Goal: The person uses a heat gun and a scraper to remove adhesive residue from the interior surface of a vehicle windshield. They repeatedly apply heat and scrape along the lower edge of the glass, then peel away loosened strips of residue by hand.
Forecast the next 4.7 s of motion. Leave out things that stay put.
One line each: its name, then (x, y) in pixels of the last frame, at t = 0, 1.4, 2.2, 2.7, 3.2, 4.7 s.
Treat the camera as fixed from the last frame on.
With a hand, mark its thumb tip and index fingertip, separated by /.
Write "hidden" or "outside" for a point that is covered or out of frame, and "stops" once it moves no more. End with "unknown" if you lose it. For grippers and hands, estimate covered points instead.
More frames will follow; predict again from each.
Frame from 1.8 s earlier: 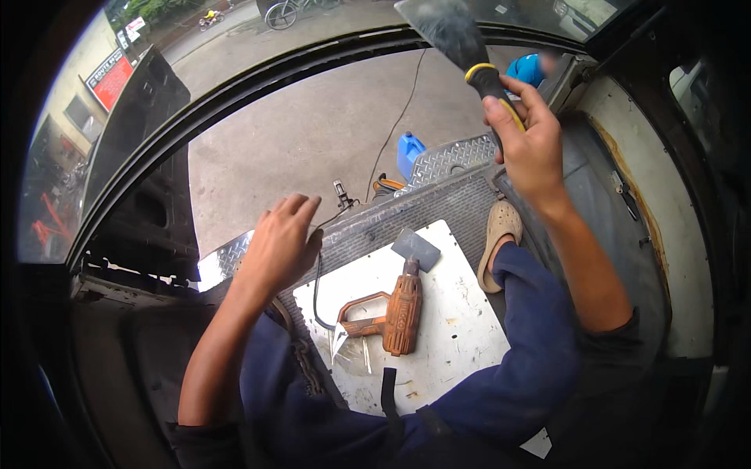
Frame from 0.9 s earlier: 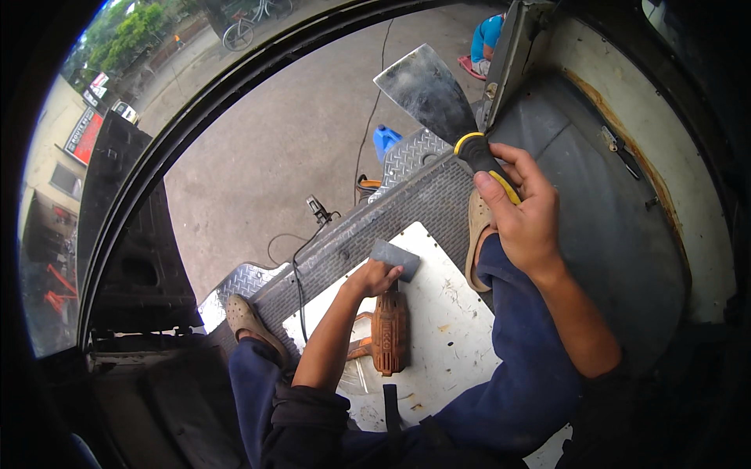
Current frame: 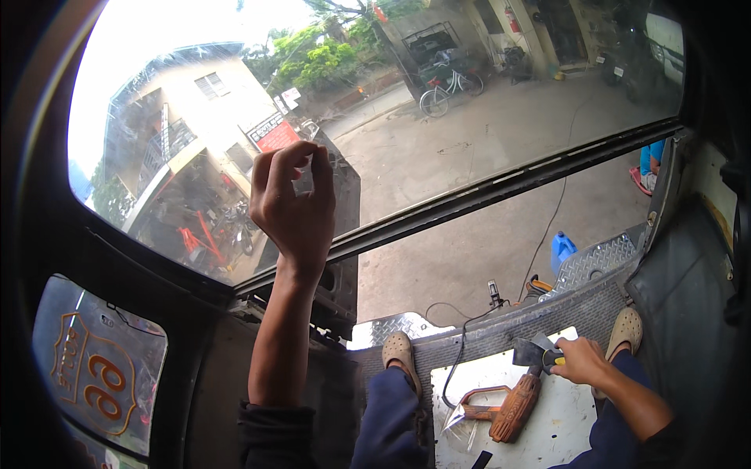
clear strip of window film: hidden hidden (283, 143) (296, 148) (282, 157) (252, 212)
left hand: (325, 154)/(318, 151) (283, 165)/(290, 163) (283, 143)/(271, 133) (299, 152)/(289, 142) (282, 158)/(280, 160) (249, 233)/(249, 236)
right hand: (550, 370)/(559, 349) (557, 371)/(566, 350) (559, 374)/(568, 353) (559, 376)/(566, 356) (560, 376)/(567, 356) (567, 374)/(572, 355)

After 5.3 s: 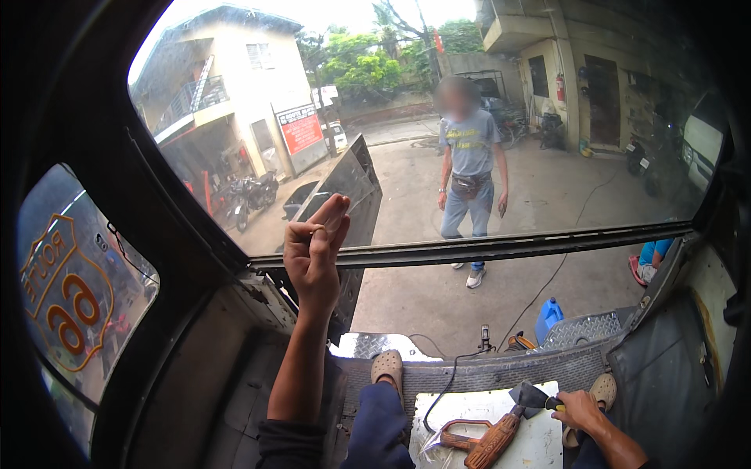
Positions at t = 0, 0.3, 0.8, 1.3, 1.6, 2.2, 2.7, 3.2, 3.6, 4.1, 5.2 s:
scraper with black and yellow handle: (546, 401) (545, 402) (544, 403) (543, 403) (563, 409) (536, 441) stops
clear strip of window film: (332, 199) (324, 206) (311, 220) (305, 232) (303, 236) (299, 241) (302, 245) (301, 244) (296, 250) (297, 250) (299, 288)
left hand: (319, 228)/(318, 229) (311, 237)/(311, 239) (297, 254)/(297, 255) (286, 269)/(288, 272) (282, 277)/(283, 279) (283, 287)/(284, 288) (291, 296)/(290, 296) (298, 304)/(295, 306) (304, 322)/(296, 317) (296, 193)/(296, 215) (279, 260)/(289, 270)
right hand: (551, 417)/(560, 402) (551, 418)/(560, 403) (552, 418)/(560, 404) (552, 418)/(560, 403) (570, 421)/(581, 407) outside (378, 259)/(363, 270) (324, 221)/(311, 230) (322, 235)/(307, 244) (314, 252)/(302, 260) (314, 303)/(312, 309)

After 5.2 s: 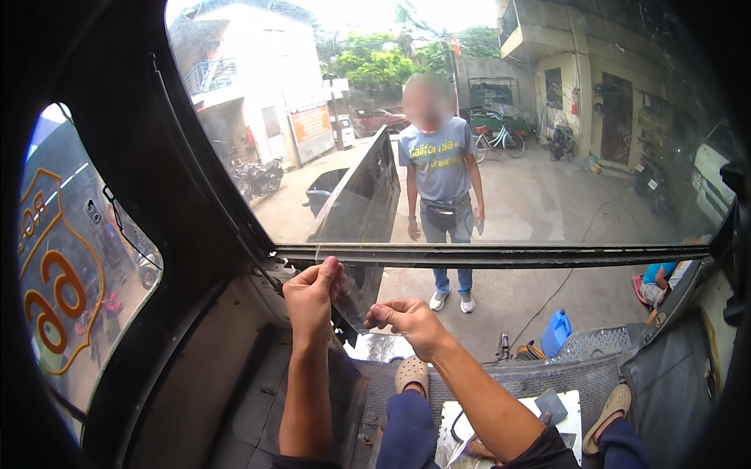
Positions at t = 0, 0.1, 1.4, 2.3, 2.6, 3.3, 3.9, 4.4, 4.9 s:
orange heat gun: (481, 449) (481, 449) (481, 449) (481, 449) (481, 449) (481, 449) (481, 449) (481, 449) (576, 436)
clear strip of window film: (353, 287) (355, 290) (390, 296) (384, 299) (381, 303) hidden hidden hidden hidden
left hand: (332, 252)/(341, 264) (331, 258)/(341, 269) (369, 350)/(379, 350) (367, 249)/(366, 259) (362, 263)/(367, 269) (391, 340)/(387, 346) (450, 117)/(451, 117) unknown
right hand: (371, 306)/(365, 313) (373, 311)/(367, 316) (410, 294)/(408, 302) (388, 317)/(387, 324) (392, 326)/(390, 333) (547, 450)/(542, 450) outside (556, 447)/(558, 447) (503, 448)/(523, 454)

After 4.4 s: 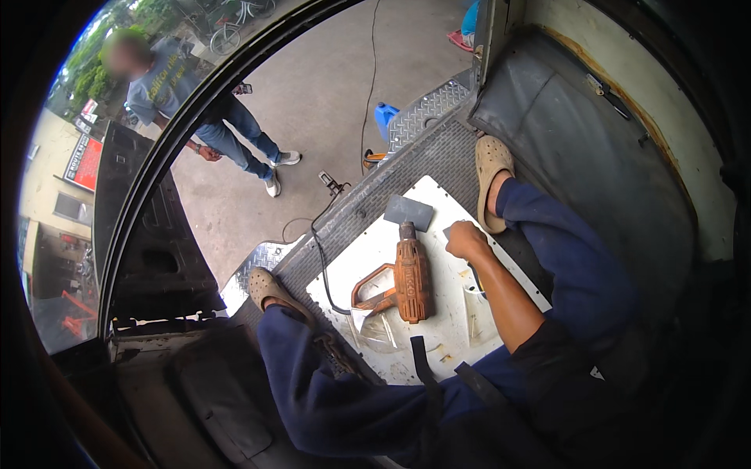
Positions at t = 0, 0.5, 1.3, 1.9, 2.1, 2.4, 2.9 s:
orange heat gun: (411, 279) (410, 276) (403, 236) (314, 241) (303, 248) (247, 247) (199, 290)
right hand: (454, 248)/(458, 243) (399, 285)/(429, 272) (442, 255)/(457, 203) (384, 338)/(374, 285) (379, 336)/(370, 288) (355, 311)/(340, 274) (338, 325)/(317, 302)

